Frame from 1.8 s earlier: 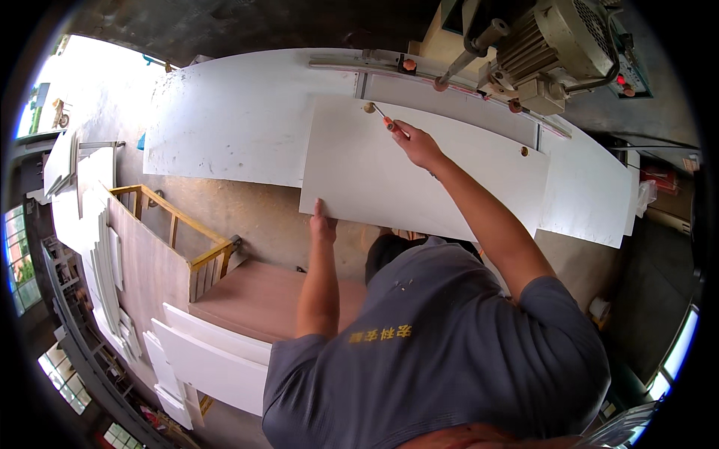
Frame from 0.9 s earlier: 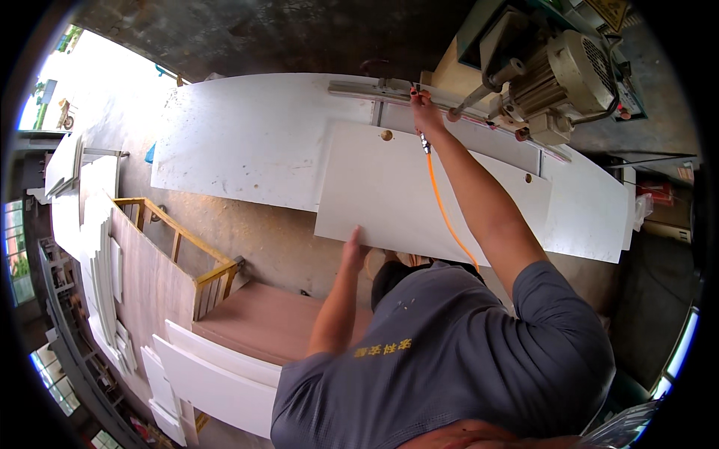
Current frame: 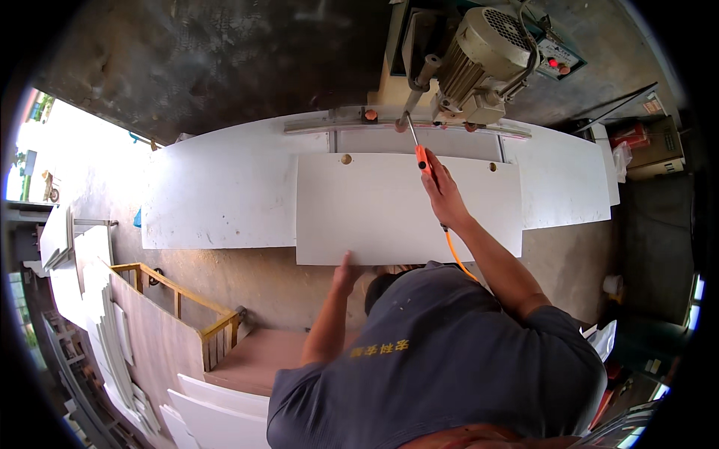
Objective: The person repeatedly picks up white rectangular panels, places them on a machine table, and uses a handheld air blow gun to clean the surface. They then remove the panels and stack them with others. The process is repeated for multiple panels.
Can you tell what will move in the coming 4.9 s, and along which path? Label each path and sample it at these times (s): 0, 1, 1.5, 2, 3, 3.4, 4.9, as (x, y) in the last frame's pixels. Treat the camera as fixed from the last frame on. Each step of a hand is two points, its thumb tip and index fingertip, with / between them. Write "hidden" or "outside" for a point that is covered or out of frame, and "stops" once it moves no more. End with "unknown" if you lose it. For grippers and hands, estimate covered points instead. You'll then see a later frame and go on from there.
orange air blow gun: (424, 161) (404, 106) (404, 100) (401, 110) (469, 166) (499, 130) (591, 196)
white panel with two hinge holes: (407, 210) (413, 212) (413, 212) (413, 213) (461, 222) stops
left hand: (348, 253)/(357, 253) (345, 254)/(355, 263) (346, 255)/(356, 259) (346, 257)/(355, 260) (395, 331)/(389, 327) (393, 331)/(388, 327) (390, 327)/(388, 326)
right hand: (427, 175)/(428, 151) (402, 109)/(408, 93) (401, 104)/(407, 93) (400, 109)/(406, 97) (472, 177)/(471, 157) (504, 132)/(494, 120) (596, 208)/(588, 187)

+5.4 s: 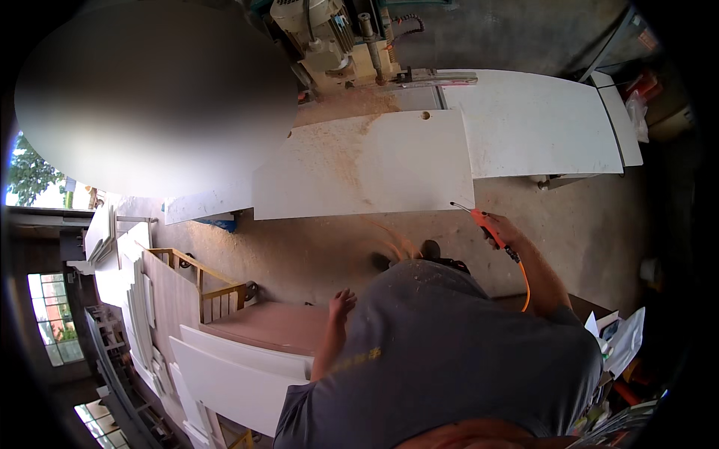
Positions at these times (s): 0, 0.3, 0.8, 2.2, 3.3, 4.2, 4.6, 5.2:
orange air blow gun: (484, 222) (479, 162) (422, 102) (401, 182) (360, 140) (510, 215) (479, 171) (385, 147)
white panel with two hinge holes: (365, 166) (365, 166) (365, 166) (365, 166) (365, 166) (365, 166) (365, 166) (339, 166)
left hand: (347, 288)/(347, 290) (345, 289)/(346, 290) (338, 313)/(337, 312) (393, 208)/(397, 208) (363, 153)/(359, 161) (348, 235)/(347, 236) (338, 240)/(339, 241) (284, 225)/(292, 229)
right hand: (488, 211)/(482, 215) (478, 155)/(474, 163) (419, 95)/(417, 104) (406, 182)/(400, 180) (391, 152)/(392, 138) (539, 249)/(525, 238) (485, 175)/(487, 185) (385, 146)/(392, 160)

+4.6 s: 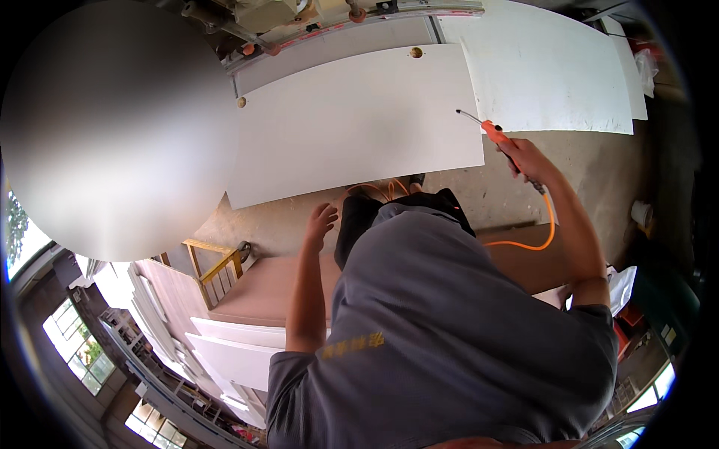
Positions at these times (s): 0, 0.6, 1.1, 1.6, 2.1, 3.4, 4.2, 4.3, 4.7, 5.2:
orange air blow gun: (495, 134) (374, 100) (256, 100) (251, 100) (201, 158) (571, 150) (430, 53) (363, 50) (218, 170) (189, 303)
white panel with two hinge holes: (354, 121) (318, 128) (295, 135) (296, 158) (276, 150) (356, 115) (272, 264) (278, 301) (310, 378) (306, 410)
left hand: (329, 207)/(330, 204) (265, 194)/(275, 194) (266, 190)/(274, 187) (296, 223)/(300, 215) (283, 202)/(288, 194) (293, 192)/(293, 180) (316, 303)/(310, 298) (325, 326)/(318, 318) (350, 375)/(343, 370) (349, 379)/(347, 379)
right hand: (503, 142)/(503, 151) (375, 101)/(384, 116) (254, 105)/(271, 108) (248, 104)/(267, 107) (197, 164)/(210, 154) (576, 151)/(574, 163) (440, 71)/(425, 79) (378, 66)/(369, 73) (237, 166)/(243, 175) (191, 296)/(198, 298)

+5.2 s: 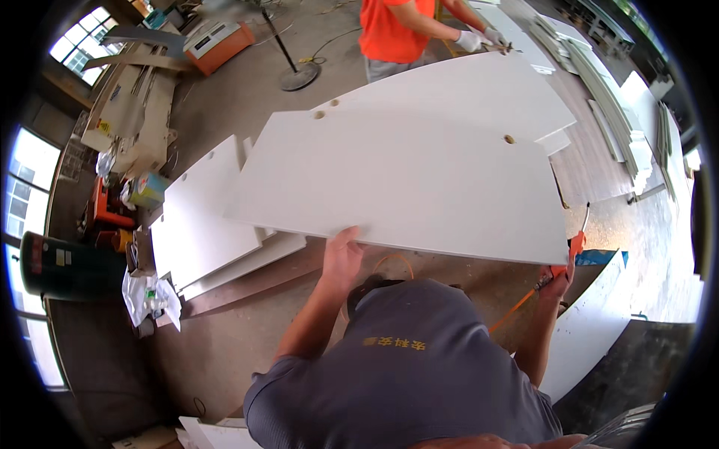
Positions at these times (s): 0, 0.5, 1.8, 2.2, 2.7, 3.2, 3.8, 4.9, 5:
orange air blow gun: (575, 247) (592, 257) (557, 333) (506, 389) (642, 260) (635, 239) (635, 259) (637, 188) (634, 178)
white panel with two hinge holes: (404, 180) (491, 126) (526, 104) (534, 93) stops
shorter white panel with printed film: hidden (609, 95) (609, 95) (609, 95) (609, 95) (608, 97) (608, 95) (595, 130) (590, 125)
left hand: (356, 228)/(358, 211) (444, 168)/(442, 166) (518, 148)/(520, 126) (583, 220)/(585, 215) (635, 201)/(634, 196) (625, 140)/(626, 133) (622, 131)/(619, 136) (573, 123)/(571, 124) (567, 116)/(565, 118)
right hand: (571, 259)/(563, 256) (592, 268)/(582, 257) (558, 334)/(549, 331) (508, 395)/(505, 383) (650, 264)/(637, 266) (636, 238)/(630, 241) (633, 255)/(629, 259) (631, 186)/(631, 190) (628, 177)/(628, 180)

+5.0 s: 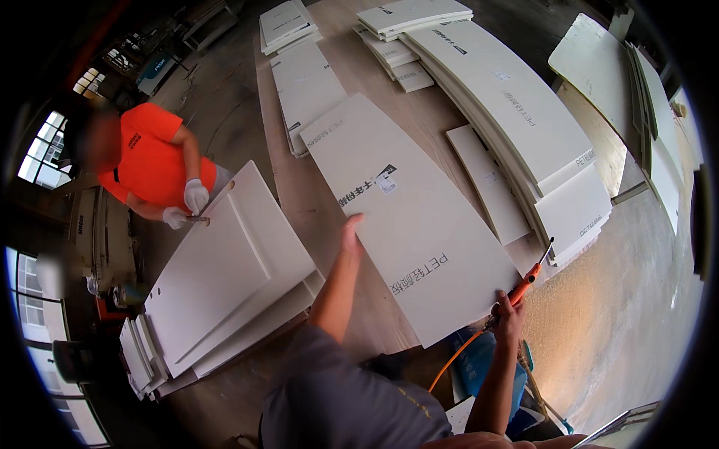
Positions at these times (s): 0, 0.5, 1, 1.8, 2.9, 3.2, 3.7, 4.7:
orange air blow gun: (522, 287) (455, 265) (482, 350) (542, 338) outside outside outside (223, 443)
shorter white panel with printed film: (407, 213) (351, 175) (324, 110) (324, 110) hidden hidden hidden hidden
longer white panel with printed film: (511, 92) (511, 92) (511, 92) (519, 127) outside outside outside outside
left hand: (361, 212)/(370, 208) (359, 270)/(363, 270) (352, 163)/(357, 163) (526, 242)/(516, 250) (560, 416)/(557, 423) outside outside outside
right hand: (501, 293)/(506, 292) (441, 280)/(443, 267) (466, 373)/(465, 360) (527, 337)/(527, 331) outside outside outside (217, 439)/(218, 438)

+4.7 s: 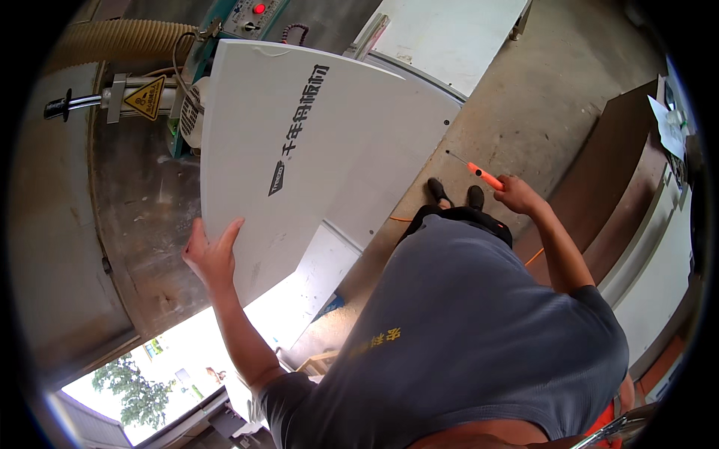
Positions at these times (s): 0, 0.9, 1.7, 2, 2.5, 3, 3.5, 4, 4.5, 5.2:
orange air blow gun: (486, 177) (558, 41) (508, 51) (482, 62) (501, 35) (499, 28) (490, 21) (462, 56) (443, 74) (439, 99)
longer white panel with printed film: (286, 157) (363, 72) (415, 97) (413, 109) (399, 103) (394, 97) (392, 100) (386, 103) (391, 99) (401, 97)
left hand: (237, 221)/(217, 221) (348, 85)/(323, 85) (484, 94)/(474, 79) (441, 199)/(406, 188) (410, 202)/(375, 195) (407, 190)/(374, 188) (409, 188)/(373, 187) (446, 130)/(414, 112) (444, 135)/(411, 114) (387, 188)/(373, 199)
right hand: (497, 192)/(500, 180) (559, 53)/(563, 62) (527, 54)/(528, 60) (500, 71)/(494, 74) (509, 48)/(513, 49) (508, 44)/(513, 46) (498, 36)/(501, 38) (478, 68)/(472, 68) (445, 67)/(447, 77) (436, 91)/(446, 102)

